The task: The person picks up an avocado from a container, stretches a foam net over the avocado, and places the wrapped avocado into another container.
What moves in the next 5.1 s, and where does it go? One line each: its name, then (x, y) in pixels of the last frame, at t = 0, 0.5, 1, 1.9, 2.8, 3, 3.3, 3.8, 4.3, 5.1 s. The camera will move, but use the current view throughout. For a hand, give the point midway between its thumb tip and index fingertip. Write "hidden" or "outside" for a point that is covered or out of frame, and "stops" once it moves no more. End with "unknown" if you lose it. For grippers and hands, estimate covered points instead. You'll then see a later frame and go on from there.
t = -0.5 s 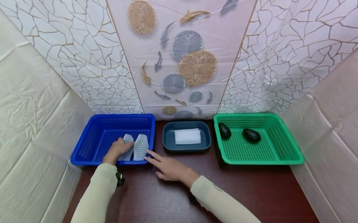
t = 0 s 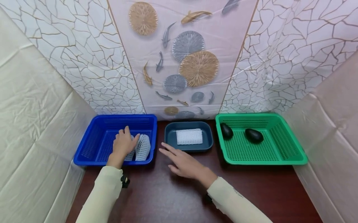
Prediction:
left hand: (136, 130) (148, 127) (166, 133) (186, 149) (185, 150) stops
right hand: (168, 157) (192, 148) (211, 144) (240, 129) (252, 129) (253, 131) (253, 134) (255, 135) (255, 134) (249, 134)

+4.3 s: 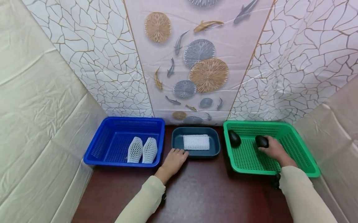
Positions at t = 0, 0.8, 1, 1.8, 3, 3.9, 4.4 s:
dark green avocado: (262, 142) (257, 142) (255, 143) (238, 149) (214, 171) (212, 178) (212, 178)
right hand: (264, 142) (257, 142) (254, 142) (239, 148) (215, 169) (213, 175) (212, 175)

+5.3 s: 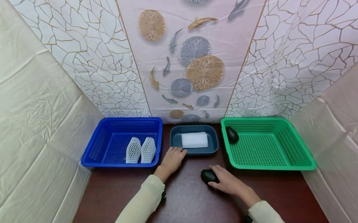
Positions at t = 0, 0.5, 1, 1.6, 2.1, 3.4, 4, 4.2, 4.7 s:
white foam net sleeve: (194, 141) (194, 141) (194, 141) (194, 141) (197, 143) (201, 143) (202, 147) stops
left hand: (187, 154) (191, 151) (193, 142) (194, 138) (194, 140) (197, 140) (199, 145) (200, 146) (206, 144)
right hand: (211, 173) (211, 165) (209, 153) (206, 147) (205, 147) (218, 140) (219, 144) (218, 145) (215, 145)

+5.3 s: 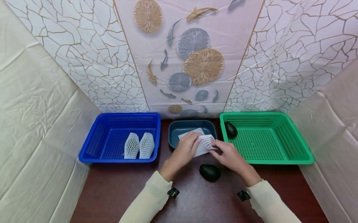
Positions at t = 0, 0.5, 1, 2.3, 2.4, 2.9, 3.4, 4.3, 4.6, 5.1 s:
left hand: (205, 137) (202, 136) (202, 138) (203, 143) (202, 143) (199, 139) (195, 138) (206, 144) (208, 147) (203, 145)

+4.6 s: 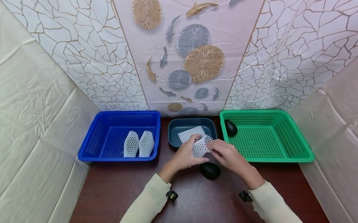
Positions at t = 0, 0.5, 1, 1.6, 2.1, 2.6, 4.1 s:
dark green avocado: (210, 171) (210, 171) (210, 171) (210, 171) (211, 172) (212, 171) (215, 145)
white foam net sleeve: (201, 147) (199, 144) (194, 142) (192, 142) stops
left hand: (208, 145) (203, 143) (198, 141) (195, 141) stops
right hand: (211, 150) (214, 147) (215, 154) (213, 167) (215, 170) (215, 168) (220, 145)

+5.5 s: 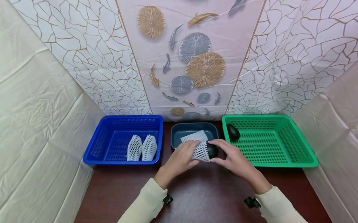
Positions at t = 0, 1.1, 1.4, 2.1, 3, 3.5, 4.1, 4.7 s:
dark green avocado: (207, 151) (202, 156) (202, 156) (203, 152) (203, 155) (200, 156) (194, 153) (175, 142)
white foam net sleeve: (200, 151) (201, 156) (202, 156) (201, 152) (203, 155) (202, 156) (195, 153) (177, 141)
left hand: (204, 151) (207, 153) (207, 154) (200, 151) (205, 154) (206, 154) (199, 152) (182, 140)
right hand: (212, 151) (207, 154) (208, 154) (216, 151) (211, 152) (210, 154) (208, 150) (203, 146)

